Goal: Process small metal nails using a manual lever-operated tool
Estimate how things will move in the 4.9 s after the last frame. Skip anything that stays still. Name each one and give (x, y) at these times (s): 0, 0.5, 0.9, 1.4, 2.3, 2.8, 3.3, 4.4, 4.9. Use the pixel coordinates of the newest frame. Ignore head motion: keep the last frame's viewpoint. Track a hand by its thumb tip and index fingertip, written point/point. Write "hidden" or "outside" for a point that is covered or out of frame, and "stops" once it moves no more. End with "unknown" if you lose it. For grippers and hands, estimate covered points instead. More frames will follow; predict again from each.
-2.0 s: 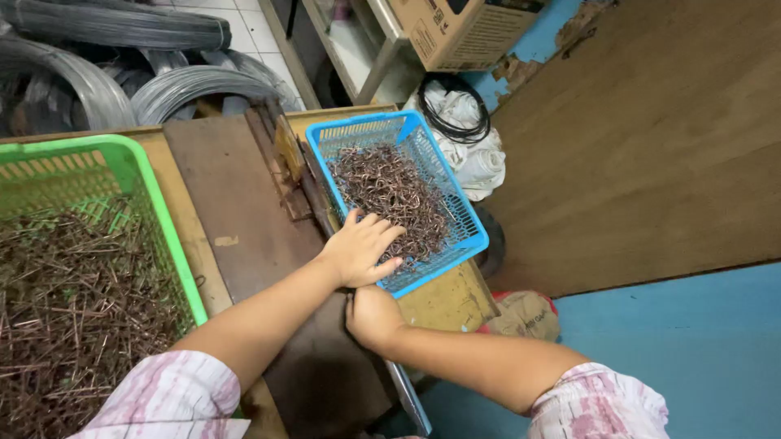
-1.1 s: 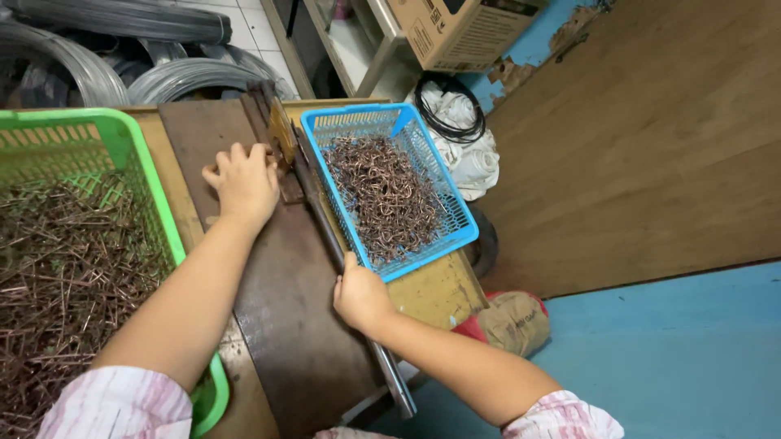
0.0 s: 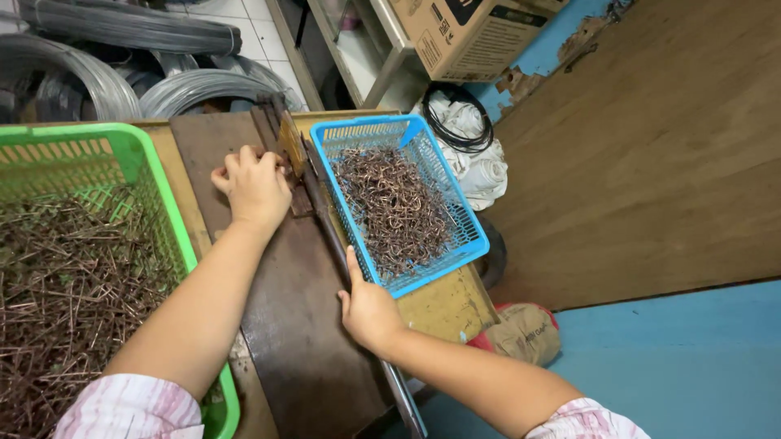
long steel press lever: (343, 266) (340, 264) (344, 262) (349, 263) (347, 256) (342, 252) (341, 257) (347, 248) (347, 247)
left hand: (280, 175)/(277, 169) (279, 174)/(278, 172) (281, 175)/(275, 172) (276, 177)/(274, 173) (308, 212)/(307, 205) (256, 227)/(244, 235) (261, 212)/(213, 100) (189, 305)/(111, 248) (178, 308)/(124, 258)
right hand: (341, 297)/(353, 250) (341, 294)/(350, 248) (343, 295)/(352, 250) (347, 303)/(351, 247) (347, 300)/(356, 245) (342, 297)/(355, 248) (341, 299)/(352, 249) (351, 287)/(359, 239) (350, 287)/(358, 234)

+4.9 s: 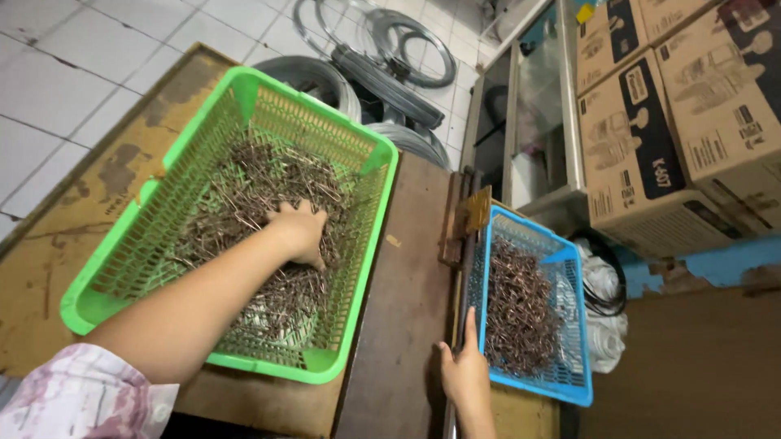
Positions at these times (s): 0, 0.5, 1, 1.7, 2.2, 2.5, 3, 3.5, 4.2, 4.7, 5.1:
U-shaped copper nail: hidden hidden hidden (301, 171) (304, 156) (298, 173) (318, 183) (386, 218) (429, 222) (443, 227) (454, 228)
left hand: (328, 270)/(320, 217) (308, 257)/(322, 225) (309, 221)/(314, 203) (310, 187)/(310, 160) (319, 167)/(318, 163) (304, 171)/(310, 163) (318, 192)/(323, 176) (357, 224)/(371, 214) (412, 223)/(418, 222) (430, 223)/(437, 224) (441, 225)/(447, 224)

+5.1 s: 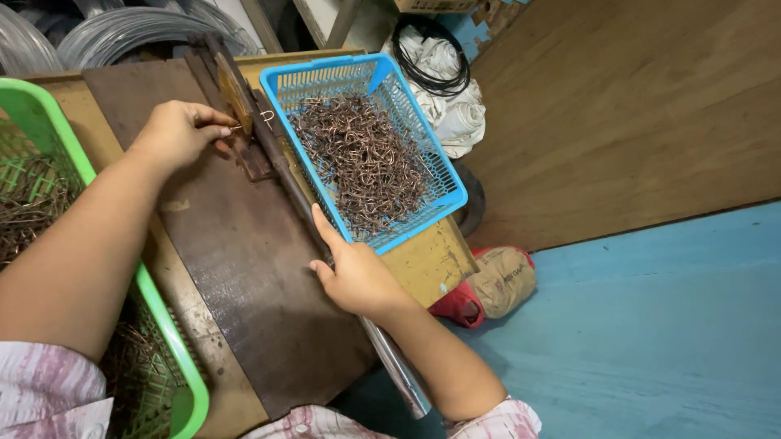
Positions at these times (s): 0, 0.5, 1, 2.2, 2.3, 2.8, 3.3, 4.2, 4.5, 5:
long steel press lever: (310, 221) (306, 222) (308, 225) (310, 226) (309, 226) (310, 223) (311, 230) (300, 233) (303, 236) (316, 229)
U-shaped copper nail: (248, 122) (246, 122) (256, 118) hidden hidden hidden hidden (232, 132) (233, 137) (234, 150)
left hand: (230, 129)/(238, 123) (229, 135)/(237, 126) (249, 135)/(240, 101) (366, 215)/(364, 183) (366, 216)/(364, 186) (367, 214)/(366, 178) (323, 184)/(310, 154) (221, 132)/(219, 130) (225, 133)/(225, 132) (214, 167)/(214, 164)
right hand: (315, 265)/(315, 204) (311, 266)/(309, 208) (308, 266)/(319, 227) (315, 259)/(327, 258) (316, 258)/(327, 257) (318, 254)/(328, 255) (312, 265)/(323, 248) (305, 277)/(303, 220) (307, 278)/(308, 212) (314, 271)/(321, 207)

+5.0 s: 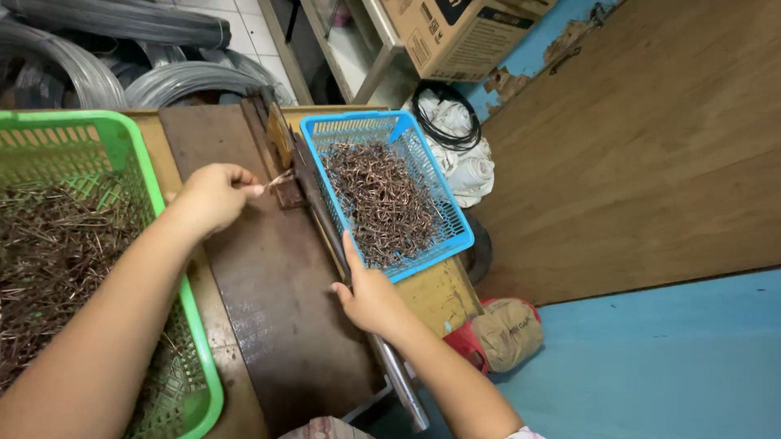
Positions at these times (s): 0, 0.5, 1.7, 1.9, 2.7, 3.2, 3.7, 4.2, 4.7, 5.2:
long steel press lever: (340, 252) (330, 255) (327, 250) (327, 250) (336, 237) (339, 241) (338, 244) (336, 243) stops
U-shaped copper nail: (277, 180) (309, 165) hidden hidden hidden hidden hidden hidden hidden hidden
left hand: (259, 193)/(258, 191) (299, 181)/(300, 175) (289, 204)/(219, 96) (303, 217)/(235, 134) (157, 275)/(60, 219) (165, 290)/(104, 246) (152, 294)/(111, 244) (129, 279)/(98, 252) (121, 265)/(105, 236) (94, 240)/(83, 260)

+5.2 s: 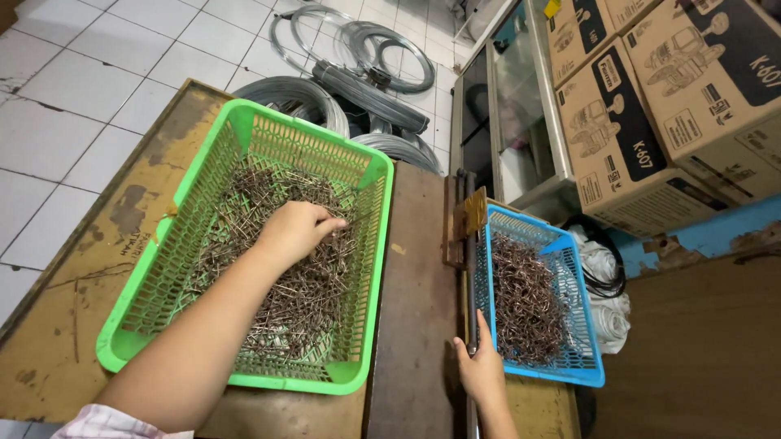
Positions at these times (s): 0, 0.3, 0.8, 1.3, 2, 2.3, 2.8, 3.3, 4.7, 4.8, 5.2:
left hand: (347, 224)/(329, 233) (355, 218)/(338, 185) (346, 261)/(338, 225) (326, 267)/(330, 237) (326, 260)/(329, 240) (339, 255)/(332, 224) (339, 226)/(331, 215) (345, 263)/(323, 225) (355, 218)/(355, 212) (358, 220)/(359, 217) (338, 220)/(346, 220)

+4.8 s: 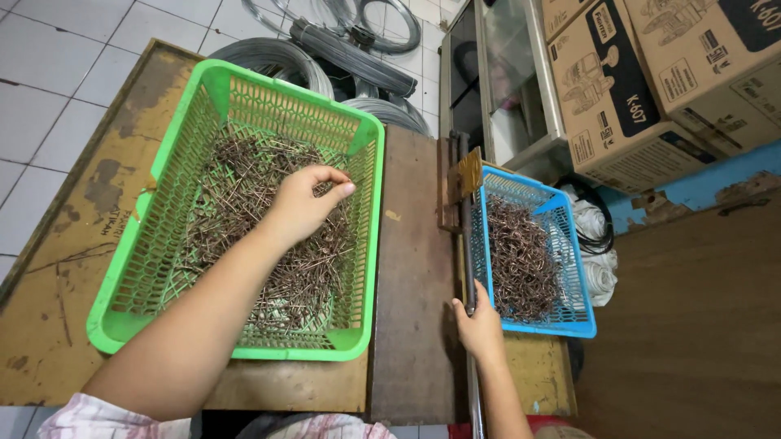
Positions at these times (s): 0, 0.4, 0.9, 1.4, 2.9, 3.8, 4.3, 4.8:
long steel press lever: (470, 277) (471, 276) (468, 277) (469, 278) (468, 288) (487, 281) stops
U-shaped copper nail: hidden (326, 211) (341, 200) (335, 211) (415, 190) (422, 192) (424, 193) (433, 195)
left hand: (350, 187)/(351, 183) (329, 188)/(338, 188) (343, 200)/(350, 196) (336, 211)/(332, 207) (401, 194)/(399, 187) (407, 194)/(408, 189) (403, 191)/(406, 192) (423, 197)/(421, 192)
right hand: (457, 302)/(472, 280) (456, 301)/(472, 279) (456, 302)/(473, 281) (455, 302)/(470, 280) (457, 315)/(481, 272) (476, 308)/(492, 266) stops

